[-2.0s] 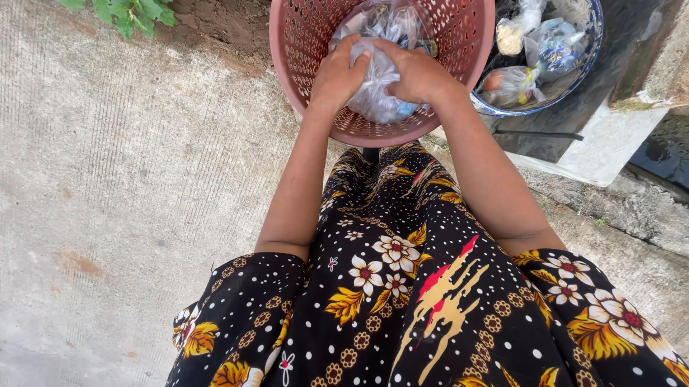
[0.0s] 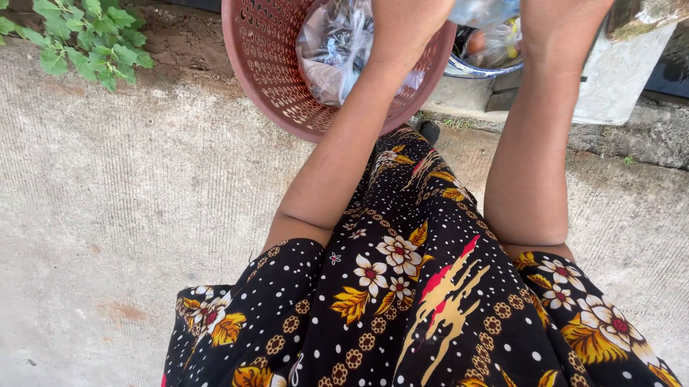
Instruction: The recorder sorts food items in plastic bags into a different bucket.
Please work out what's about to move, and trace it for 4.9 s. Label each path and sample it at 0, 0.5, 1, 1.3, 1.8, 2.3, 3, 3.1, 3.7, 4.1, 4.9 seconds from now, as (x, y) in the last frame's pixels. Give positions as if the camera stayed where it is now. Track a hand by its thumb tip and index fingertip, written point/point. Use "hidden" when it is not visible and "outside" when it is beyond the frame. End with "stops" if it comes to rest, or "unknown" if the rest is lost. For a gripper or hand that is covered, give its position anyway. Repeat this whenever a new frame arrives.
whitish translucent plastic bag of scraps: hidden hidden outside outside (386, 8) (372, 9) (372, 17) (371, 14) (364, 43) stops

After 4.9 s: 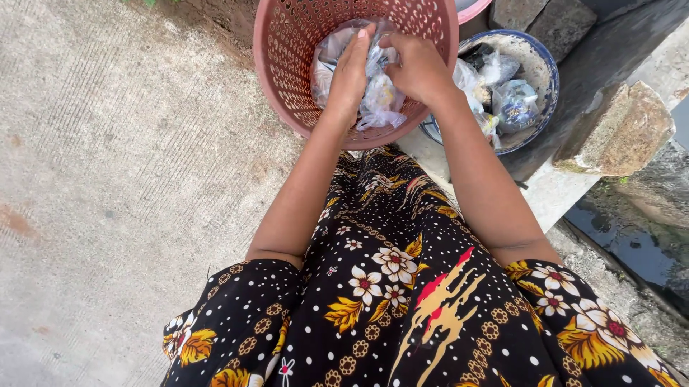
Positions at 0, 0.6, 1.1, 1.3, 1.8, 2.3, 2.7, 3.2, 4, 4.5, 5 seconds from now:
small knotted plastic bag with yellow contents: (382, 99) (378, 102) (371, 100) (372, 90) (370, 67) (385, 34) (454, 28) (546, 67) (509, 118) (457, 148) (463, 147)
left hand: (362, 34)/(374, 23) (370, 85)/(367, 84) (361, 104)/(362, 89) (359, 103)/(360, 79) (368, 73)/(364, 61) (377, 23)/(381, 10) outside/(441, 3) (534, 41)/(519, 61) (499, 120)/(497, 116) (451, 153)/(445, 149) (451, 141)/(445, 131)
right hand: (387, 66)/(384, 42) (399, 112)/(381, 97) (387, 101)/(380, 97) (385, 92)/(381, 84) (378, 61)/(382, 53) (397, 17)/(402, 3) (462, 4)/(454, 7) (553, 46)/(550, 43) (506, 117)/(504, 109) (454, 153)/(451, 147) (460, 150)/(467, 150)

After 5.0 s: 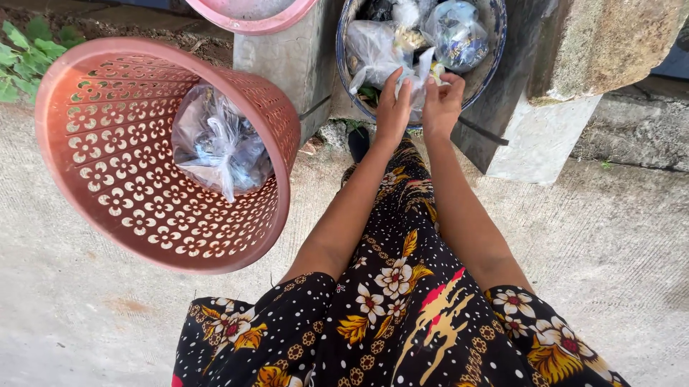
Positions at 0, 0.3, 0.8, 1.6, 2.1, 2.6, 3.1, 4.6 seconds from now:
small knotted plastic bag with yellow contents: (420, 88) (418, 87) (418, 87) (405, 113) stops
large clear knotted bag of mixed wrappers: (221, 142) (221, 142) (221, 142) (221, 142) (221, 142) (221, 142) (243, 116) (247, 95)
left hand: (408, 80)/(401, 65) (398, 73)/(409, 65) (405, 81)/(416, 77) (398, 67)/(412, 42) (298, 67)/(326, 5) (138, 107)/(159, 43) (214, 93)/(192, 66) (246, 132)/(238, 119)
right hand: (428, 81)/(439, 75) (430, 85)/(428, 84) (422, 86)/(426, 72) (424, 54)/(432, 34) (368, 9)/outside (200, 57)/(189, 40) (221, 66)/(213, 39) (231, 73)/(238, 64)

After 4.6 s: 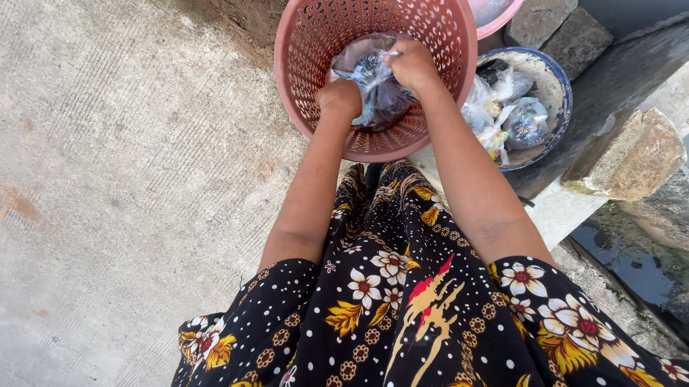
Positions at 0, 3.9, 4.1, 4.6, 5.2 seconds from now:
large clear knotted bag of mixed wrappers: (372, 83) (590, 104) (590, 105) (548, 100) (494, 109)
left hand: (350, 107)/(346, 96) (612, 48)/(576, 62) (617, 51)/(601, 53) (545, 75)/(537, 76) (481, 104)/(479, 93)
right hand: (384, 59)/(389, 58) (658, 91)/(684, 103) (635, 94)/(643, 100) (560, 118)/(568, 119) (501, 137)/(511, 135)

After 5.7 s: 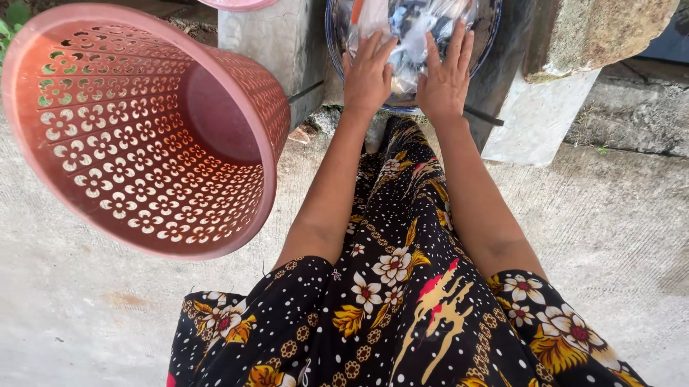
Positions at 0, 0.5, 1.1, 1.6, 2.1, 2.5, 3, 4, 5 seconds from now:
large clear knotted bag of mixed wrappers: (409, 34) (406, 23) (402, 23) (405, 28) (396, 7) outside outside outside hidden
round pink bucket lid: (239, 2) (239, 2) (239, 2) (239, 2) (239, 2) (239, 2) outside outside (417, 9)
left hand: (389, 64)/(395, 37) (387, 67)/(390, 38) (388, 62)/(389, 39) (394, 62)/(391, 41) (375, 23)/(375, 10) outside outside (315, 20)/outside (361, 78)/(363, 36)
right hand: (426, 73)/(431, 28) (418, 72)/(420, 37) (417, 68)/(418, 39) (418, 68)/(419, 45) (412, 34)/(413, 13) outside outside outside (453, 83)/(459, 74)

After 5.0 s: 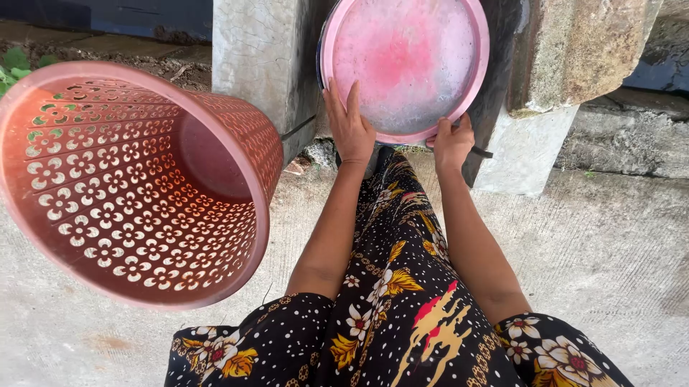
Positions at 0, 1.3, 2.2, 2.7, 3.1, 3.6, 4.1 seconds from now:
left hand: (355, 115)/(355, 78) (356, 122)/(351, 83) (360, 118)/(359, 82) (373, 116)/(368, 83) (391, 118)/(385, 90) (384, 123)/(380, 96) (385, 114)/(380, 90)
right hand: (444, 117)/(449, 109) (445, 122)/(468, 110) (448, 118)/(471, 106) (438, 118)/(479, 96) (415, 118)/(426, 90) (418, 118)/(421, 91) (397, 102)/(401, 81)

